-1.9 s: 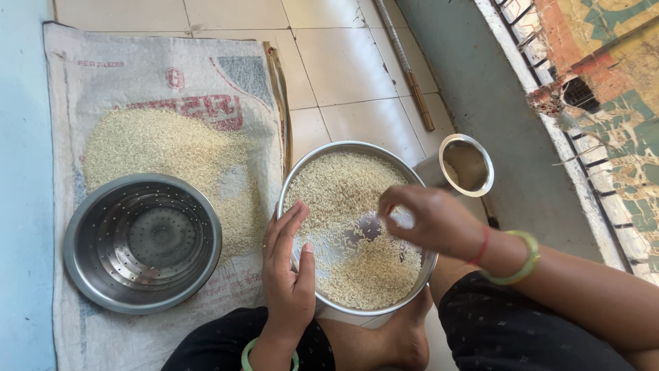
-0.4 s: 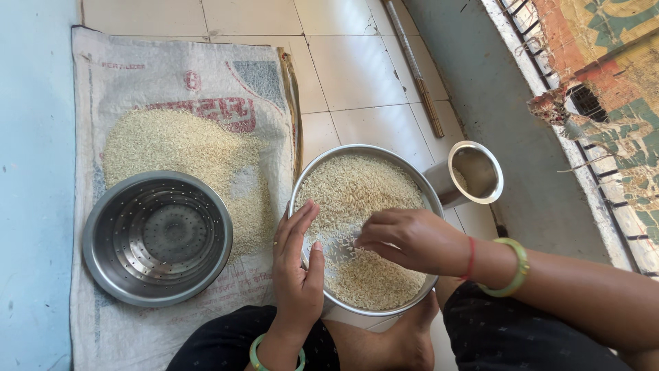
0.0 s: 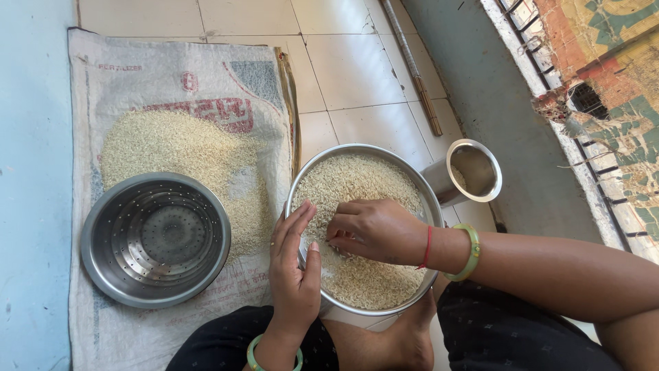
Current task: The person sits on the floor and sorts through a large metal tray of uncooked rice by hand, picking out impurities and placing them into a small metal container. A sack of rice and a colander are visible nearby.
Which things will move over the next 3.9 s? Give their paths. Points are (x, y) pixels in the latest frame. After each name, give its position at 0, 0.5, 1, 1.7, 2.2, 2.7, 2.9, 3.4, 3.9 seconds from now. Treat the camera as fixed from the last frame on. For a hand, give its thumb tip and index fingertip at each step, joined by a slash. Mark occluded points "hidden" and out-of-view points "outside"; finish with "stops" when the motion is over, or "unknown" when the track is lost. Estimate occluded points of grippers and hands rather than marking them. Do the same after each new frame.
right hand: (336, 245)/(336, 238) (340, 242)/(339, 231) (383, 234)/(378, 225) (472, 165)/(465, 156) (401, 246)/(385, 236) (359, 228)/(358, 219) (365, 225)/(364, 218) (365, 229)/(365, 220) (369, 229)/(369, 222)

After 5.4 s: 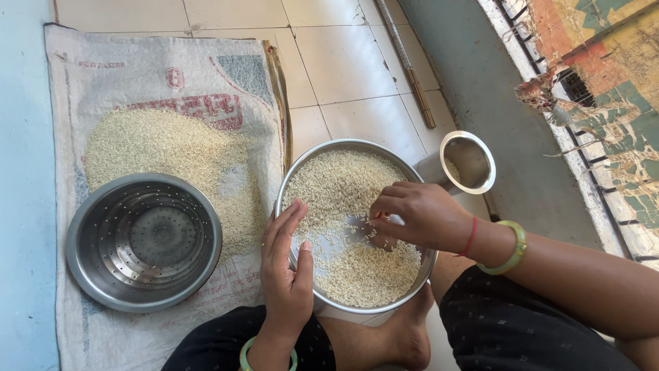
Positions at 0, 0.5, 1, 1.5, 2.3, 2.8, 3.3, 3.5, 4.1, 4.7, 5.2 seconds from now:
right hand: (375, 224)/(376, 217) (382, 225)/(382, 213) (472, 156)/(474, 144) (390, 229)/(375, 218) (375, 240)/(348, 237) (378, 228)/(360, 222) (373, 231)/(365, 222) (361, 231)/(365, 224) (388, 224)/(387, 212) (487, 154)/(484, 143) (391, 219)/(373, 207)

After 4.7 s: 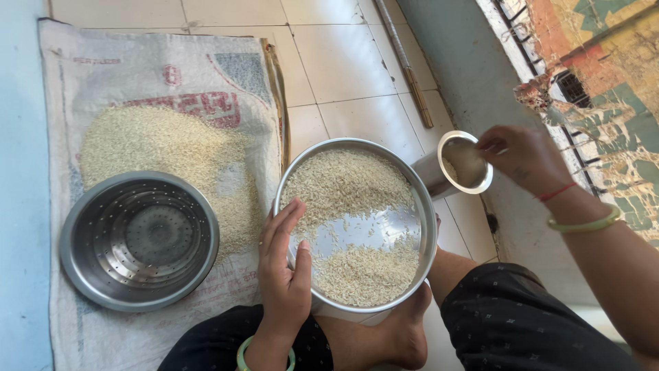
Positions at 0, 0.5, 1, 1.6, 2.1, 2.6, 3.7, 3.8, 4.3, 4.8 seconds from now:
right hand: (483, 154)/(480, 144) (387, 220)/(369, 208) (393, 230)/(385, 227) (403, 212)/(390, 204) (406, 229)/(389, 215) (399, 240)/(371, 216) (407, 217)/(403, 212) (410, 210)/(406, 203) (413, 206)/(403, 196) (413, 220)/(405, 208)

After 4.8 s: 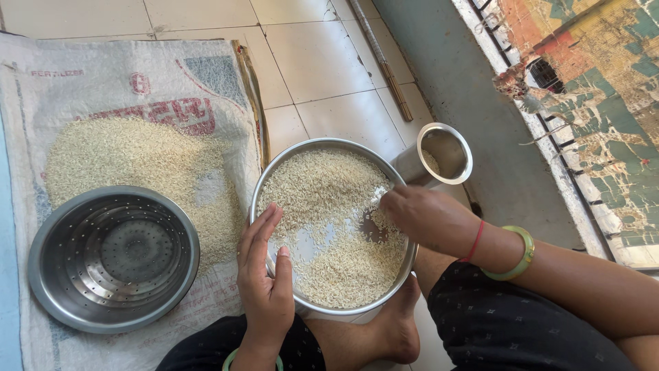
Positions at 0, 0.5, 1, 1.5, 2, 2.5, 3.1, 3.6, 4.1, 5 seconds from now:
right hand: (394, 217)/(386, 205) (365, 235)/(346, 226) (367, 230)/(339, 203) (383, 231)/(374, 229) (395, 216)/(375, 214) (381, 252)/(360, 246) (367, 245)/(353, 226) (391, 200)/(379, 195) (395, 195)/(382, 186) (363, 221)/(365, 213)

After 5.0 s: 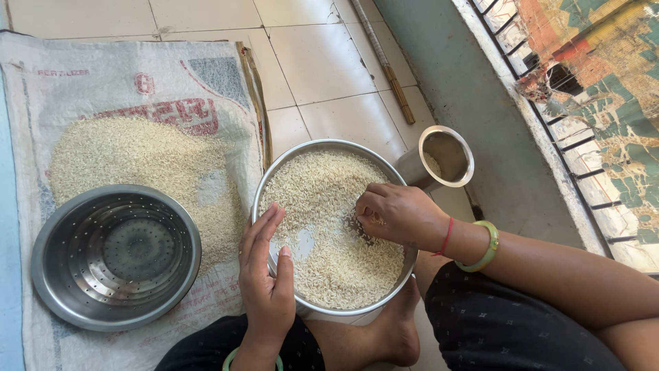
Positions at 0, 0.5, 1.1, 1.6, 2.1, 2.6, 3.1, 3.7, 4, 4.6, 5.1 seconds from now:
right hand: (363, 222)/(365, 214) (390, 201)/(388, 190) (432, 162)/(430, 150) (385, 224)/(376, 213) (376, 217)/(358, 206) (367, 254)/(359, 250) (345, 243)/(316, 215) (387, 232)/(374, 231) (392, 226)/(378, 227) (364, 226)/(362, 220) (360, 232)/(357, 226)

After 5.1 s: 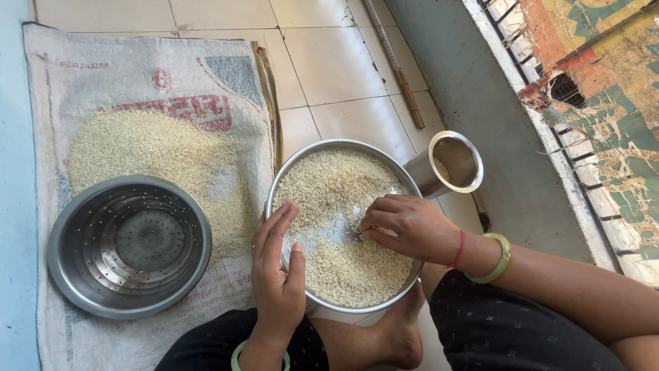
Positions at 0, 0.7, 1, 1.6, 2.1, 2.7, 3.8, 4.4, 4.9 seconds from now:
right hand: (368, 234)/(366, 227) (366, 236)/(368, 229) (380, 228)/(378, 219) (450, 165)/(454, 153) (388, 231)/(368, 220) (369, 246)/(355, 231) (401, 206)/(391, 202) (395, 226)/(375, 220) (382, 214)/(373, 208)

